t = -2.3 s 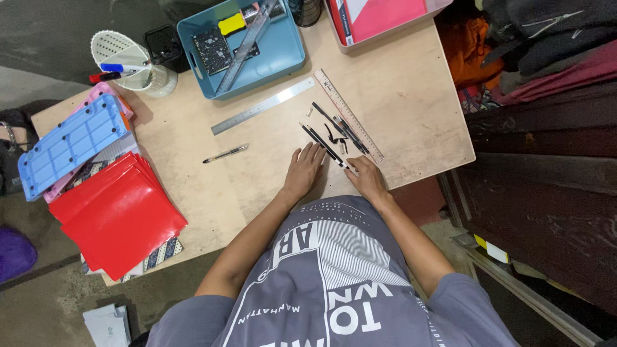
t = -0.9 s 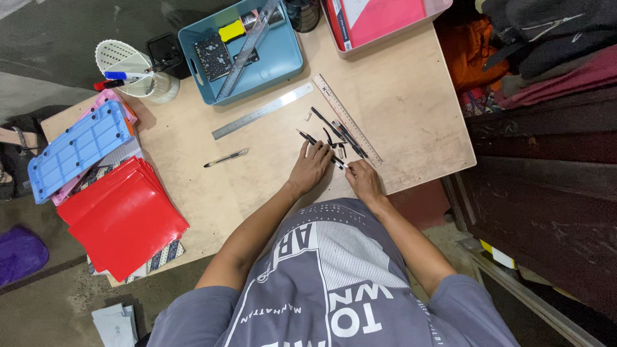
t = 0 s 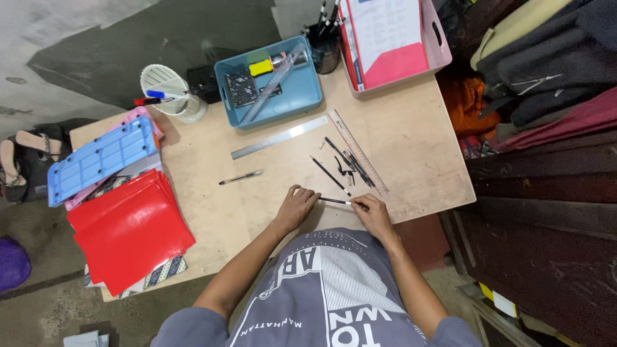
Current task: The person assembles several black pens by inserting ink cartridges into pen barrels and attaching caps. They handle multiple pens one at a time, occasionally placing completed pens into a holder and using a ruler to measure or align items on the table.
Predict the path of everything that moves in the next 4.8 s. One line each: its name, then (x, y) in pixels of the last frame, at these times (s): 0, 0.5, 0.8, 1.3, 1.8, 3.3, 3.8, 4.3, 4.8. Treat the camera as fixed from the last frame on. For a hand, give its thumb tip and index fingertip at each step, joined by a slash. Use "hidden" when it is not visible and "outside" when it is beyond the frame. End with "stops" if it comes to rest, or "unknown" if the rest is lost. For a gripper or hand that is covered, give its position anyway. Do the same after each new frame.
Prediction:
black pencil with white band: (331, 200) (294, 201) (277, 195) (280, 195) (267, 207) (269, 186) stops
left hand: (311, 204)/(318, 194) (269, 210)/(274, 200) (257, 208)/(261, 200) (265, 211)/(271, 208) (248, 214)/(254, 210) (247, 181)/(234, 164) (249, 170)/(257, 168) (247, 161)/(255, 161) (266, 183)/(272, 182)
right hand: (353, 204)/(352, 200) (323, 197)/(322, 194) (303, 191)/(306, 178) (276, 206)/(264, 189) (285, 207)/(282, 193) (286, 202)/(286, 197) (281, 206)/(281, 202) (284, 207)/(284, 202) (287, 207)/(287, 201)

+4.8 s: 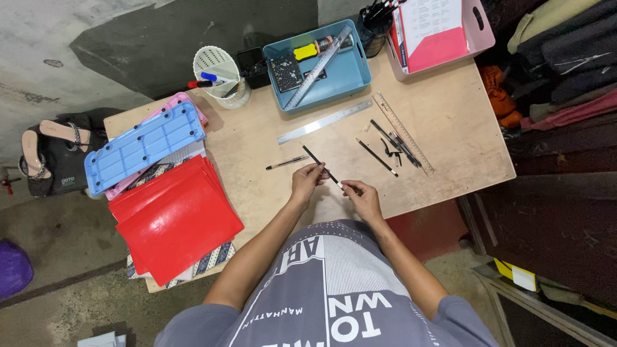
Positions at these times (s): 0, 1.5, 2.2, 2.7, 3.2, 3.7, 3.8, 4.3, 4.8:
black pencil with white band: (323, 168) (328, 167) (337, 191) (367, 179) (387, 170) (388, 164) (385, 163) (370, 151) (366, 77)
left hand: (321, 166)/(325, 166) (323, 179)/(325, 176) (325, 195)/(326, 192) (337, 183)/(338, 179) (356, 175)/(356, 172) (359, 163)/(360, 160) (356, 159)/(356, 156) (346, 140)/(345, 136) (370, 75)/(367, 70)
right hand: (345, 188)/(343, 182) (334, 158)/(333, 155) (348, 195)/(347, 191) (387, 182)/(386, 178) (412, 170)/(410, 167) (408, 168)/(405, 164) (403, 168)/(400, 164) (384, 161)/(383, 156) (411, 138)/(421, 116)

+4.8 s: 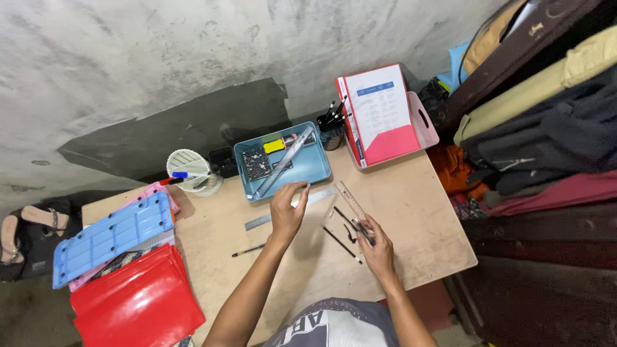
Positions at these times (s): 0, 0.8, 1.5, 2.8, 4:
black pencil with white band: (304, 190) (331, 124) hidden hidden hidden
left hand: (307, 188)/(305, 183) (332, 132)/(331, 124) (335, 141)/(330, 124) (350, 209)/(340, 185) (329, 278)/(328, 257)
right hand: (359, 233)/(367, 213) (378, 218)/(383, 196) (378, 214)/(382, 195) (367, 230)/(378, 201) (374, 284)/(394, 264)

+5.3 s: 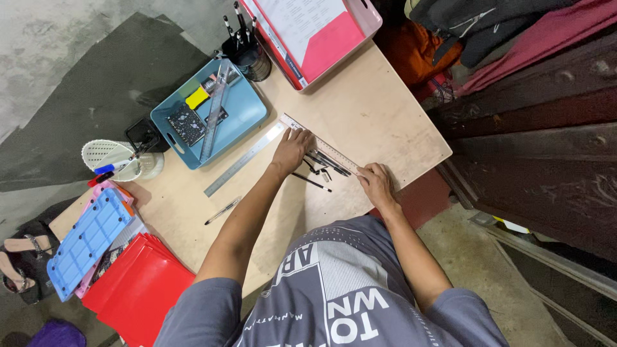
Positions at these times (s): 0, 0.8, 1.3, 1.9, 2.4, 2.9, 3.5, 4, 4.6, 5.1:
clear plastic ruler: (325, 147) (323, 134) (319, 127) (321, 122) (321, 161) (286, 203) (260, 218) (267, 200) (268, 217) (270, 212)
left hand: (303, 149)/(310, 135) (303, 137)/(309, 128) (304, 135)/(310, 123) (310, 129)/(312, 119) (297, 170)/(302, 160) (268, 212)/(269, 202) (245, 237)/(248, 231) (250, 231)/(254, 226) (246, 240)/(251, 237) (250, 233)/(254, 227)
right hand: (359, 178)/(359, 169) (351, 155)/(352, 142) (349, 144)/(348, 137) (355, 135)/(352, 130) (347, 162)/(341, 156) (302, 201)/(296, 189) (274, 208)/(263, 196) (243, 228)/(233, 212) (286, 179)/(287, 159) (251, 222)/(245, 200)

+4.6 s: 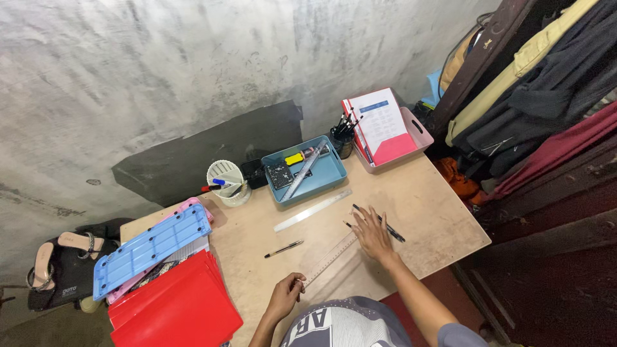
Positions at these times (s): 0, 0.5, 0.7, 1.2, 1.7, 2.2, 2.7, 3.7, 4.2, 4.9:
clear plastic ruler: (331, 259) (334, 255) (339, 251) (326, 263) (320, 260) (305, 252) (310, 248) (303, 252) (315, 259) (313, 258)
left hand: (300, 282)/(304, 281) (307, 274)/(310, 272) (310, 275)/(313, 273) (293, 276)/(298, 274) (283, 256)/(283, 255) (315, 259)/(317, 238) (279, 260)/(282, 238) (310, 266)/(316, 246) (286, 269)/(286, 252) (286, 266)/(289, 253)
right hand: (353, 229)/(356, 213) (324, 251)/(323, 232) (323, 264)/(319, 249) (346, 245)/(348, 244) (336, 267)/(334, 253) (334, 262)/(334, 249) (343, 259)/(343, 248) (332, 263)/(331, 251) (341, 268)/(340, 256) (337, 262)/(333, 254)

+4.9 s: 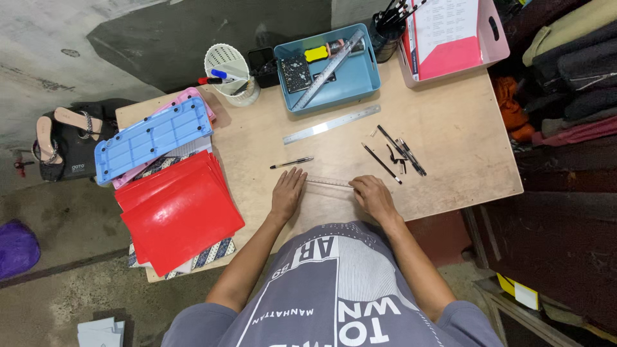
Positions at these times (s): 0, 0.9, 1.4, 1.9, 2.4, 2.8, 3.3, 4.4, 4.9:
clear plastic ruler: (330, 183) (342, 188) (344, 182) (320, 165) (324, 152) (321, 158) (325, 173) (304, 154) (317, 111)
left hand: (300, 185)/(304, 173) (305, 197)/(309, 193) (301, 190)/(306, 188) (286, 142)/(291, 143) (315, 146)/(320, 146) (319, 164)/(323, 162) (322, 173)/(326, 173) (287, 189)/(282, 171) (295, 147)/(290, 129)
right hand: (355, 192)/(352, 183) (354, 191)/(349, 177) (358, 187)/(355, 173) (347, 190)/(344, 175) (351, 190)/(349, 176) (352, 182)/(349, 168) (316, 148)/(314, 143) (320, 142)/(322, 137) (331, 106)/(336, 97)

